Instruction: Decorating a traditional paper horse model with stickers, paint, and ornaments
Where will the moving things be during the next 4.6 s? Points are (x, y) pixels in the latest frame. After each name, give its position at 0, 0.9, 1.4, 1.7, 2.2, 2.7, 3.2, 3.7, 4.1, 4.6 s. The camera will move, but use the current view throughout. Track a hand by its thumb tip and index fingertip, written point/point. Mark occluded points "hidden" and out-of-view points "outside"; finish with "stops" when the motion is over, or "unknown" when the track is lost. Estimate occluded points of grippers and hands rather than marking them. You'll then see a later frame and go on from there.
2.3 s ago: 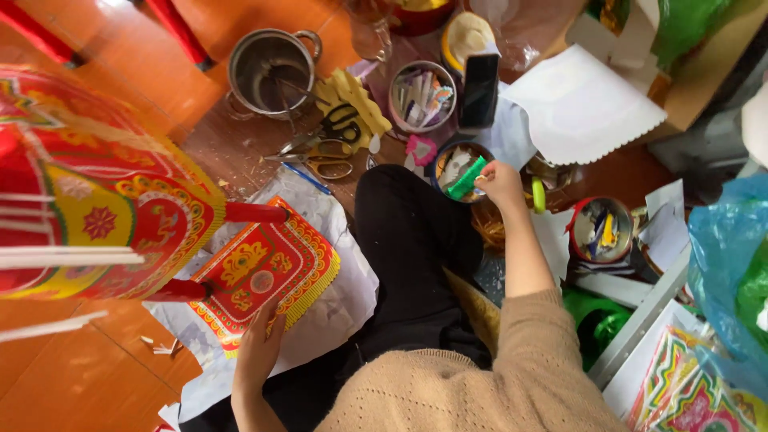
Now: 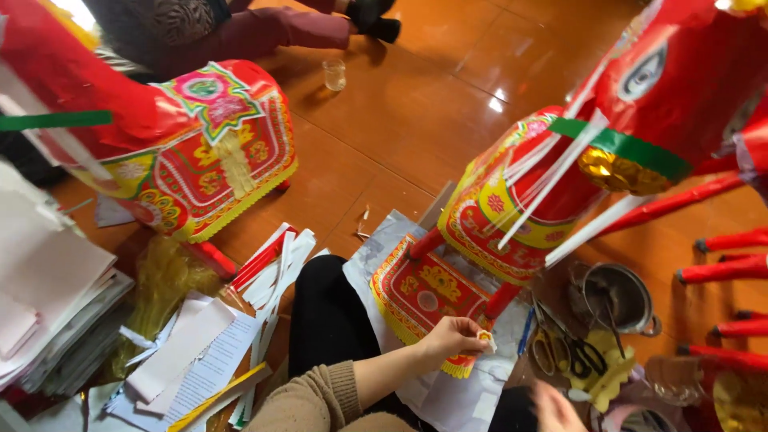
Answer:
small round gold-and-white sticker: (486, 341) (463, 301) (464, 303) (466, 303) (467, 305) (553, 308) (541, 316) (531, 322) (492, 277) (601, 99)
small round gold-and-white sticker: hidden hidden hidden hidden (600, 304) (582, 324) (574, 328) (566, 332) (603, 326) (738, 167)
left hand: (489, 342)/(481, 337) (463, 304)/(462, 307) (438, 305)/(440, 308) (433, 293)/(435, 305) (466, 308)/(464, 290) (552, 311)/(553, 298) (555, 320)/(561, 311) (524, 318)/(529, 312) (490, 277)/(493, 269) (569, 145)/(588, 101)
right hand: (524, 382)/(526, 370) (589, 318)/(588, 314) (590, 289)/(585, 285) (587, 287)/(584, 286) (602, 311)/(605, 303) (582, 333)/(581, 326) (551, 336)/(560, 317) (563, 340)/(566, 332) (610, 332)/(601, 326) (740, 178)/(765, 168)

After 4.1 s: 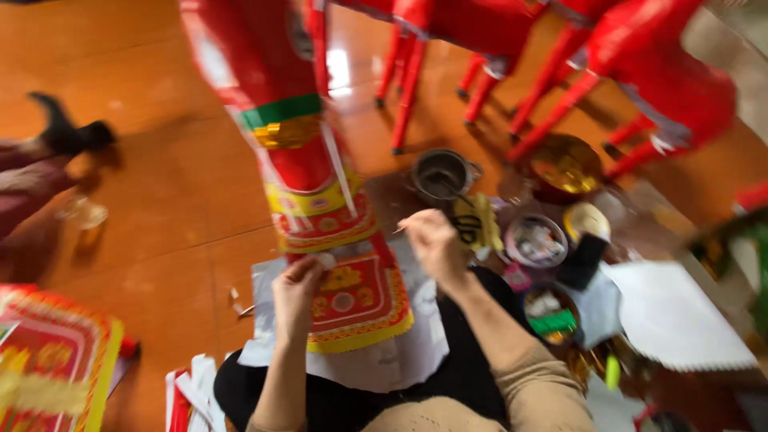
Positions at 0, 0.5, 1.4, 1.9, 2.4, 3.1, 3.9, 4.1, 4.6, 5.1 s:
small round gold-and-white sticker: (325, 260) (204, 110) hidden hidden hidden hidden hidden hidden hidden hidden
small round gold-and-white sticker: (402, 224) (328, 82) hidden hidden hidden hidden hidden hidden hidden hidden
long dark glue stick: (457, 193) (457, 193) (457, 193) (457, 193) (457, 193) (457, 193) (457, 193) (448, 188) (430, 188) (346, 50)
left hand: (323, 263)/(321, 255) (224, 154)/(197, 118) (251, 156)/(225, 116) (255, 154)/(233, 115) (245, 151)/(238, 122) (222, 117)/(211, 74) (261, 264)/(263, 258) (288, 331)/(292, 321) (294, 320)/(298, 307) (322, 236)/(325, 206)
right hand: (409, 225)/(401, 226) (339, 86)/(338, 73) (325, 100)/(318, 90) (338, 109)/(322, 92) (325, 108)/(319, 101) (327, 63)/(312, 47) (417, 226)/(420, 229) (431, 210)/(444, 199) (450, 210)/(441, 200) (428, 91)/(411, 71)

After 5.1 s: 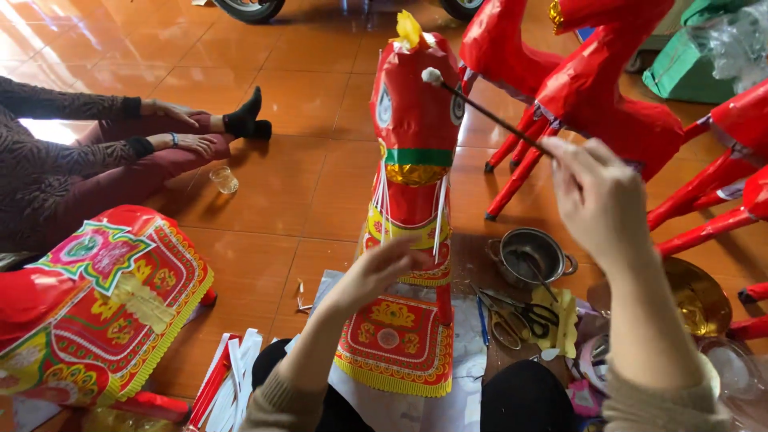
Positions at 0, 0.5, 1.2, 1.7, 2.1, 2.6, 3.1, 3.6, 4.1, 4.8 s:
long dark glue stick: (492, 115) (467, 119) (488, 130) (506, 110) (536, 275) (540, 282) stops
white jagged paper cutout: outside outside outside outside outside outside outside outside outside (464, 346)
left hand: (409, 262)/(420, 237) (412, 214)/(412, 182) (410, 205)/(414, 190) (404, 211)/(407, 184) (381, 300)/(390, 289) (375, 321)/(384, 315) (391, 323)/(399, 319) (386, 325)/(393, 321) (417, 338)/(426, 335) (458, 351)/(467, 332)
right hand: (556, 168)/(546, 147) (557, 142)/(542, 127) (549, 160)/(540, 142) (566, 141)/(565, 131) (539, 295)/(536, 290) (586, 375)/(584, 377) outside outside outside (488, 349)/(486, 334)

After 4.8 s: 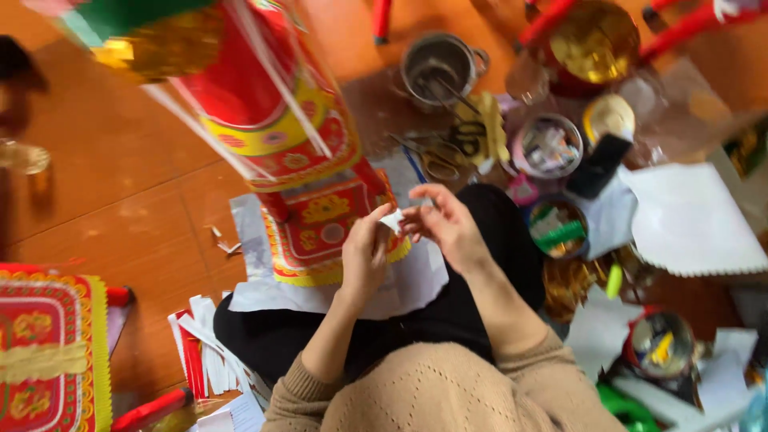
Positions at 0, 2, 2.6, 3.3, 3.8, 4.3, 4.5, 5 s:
white jagged paper cutout: (394, 221) hidden (272, 193) outside outside outside outside outside
left hand: (391, 226)/(392, 203) (374, 223)/(377, 216) (280, 178)/(274, 159) outside outside outside (41, 36)/outside outside
right hand: (419, 211)/(413, 195) (527, 195)/(532, 190) (292, 171)/(276, 144) outside outside outside outside outside

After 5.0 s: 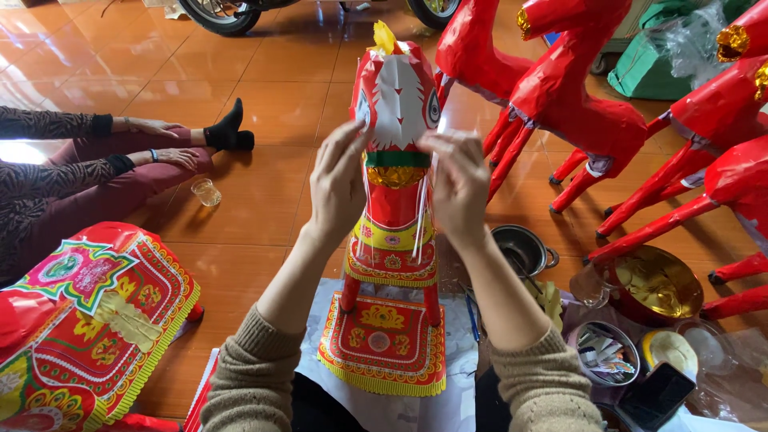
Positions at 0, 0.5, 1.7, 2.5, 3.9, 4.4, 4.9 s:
blue pen-like tool: (473, 319) (473, 319) (473, 319) (473, 319) (511, 136) (466, 26) (452, 32)
left hand: (353, 152)/(373, 128) (375, 133)/(376, 93) (349, 188)/(354, 163) (370, 348)/(370, 337) (376, 171)/(363, 142) (369, 165)/(365, 136) (379, 170)/(376, 142)
right hand: (442, 148)/(419, 137) (439, 96)/(419, 68) (465, 201)/(456, 190) (529, 354)/(529, 345) (532, 134)/(530, 128) outside outside

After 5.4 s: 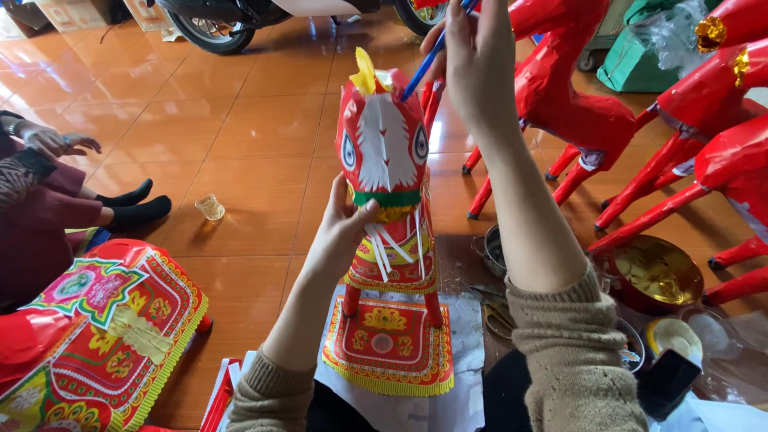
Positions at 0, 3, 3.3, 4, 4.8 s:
blue pen-like tool: (432, 54) hidden (431, 76) (467, 310) hidden
left hand: (374, 202)/(367, 169) (373, 190)/(357, 156) (368, 179)/(351, 148) (334, 287)/(331, 271) (347, 278)/(334, 246)

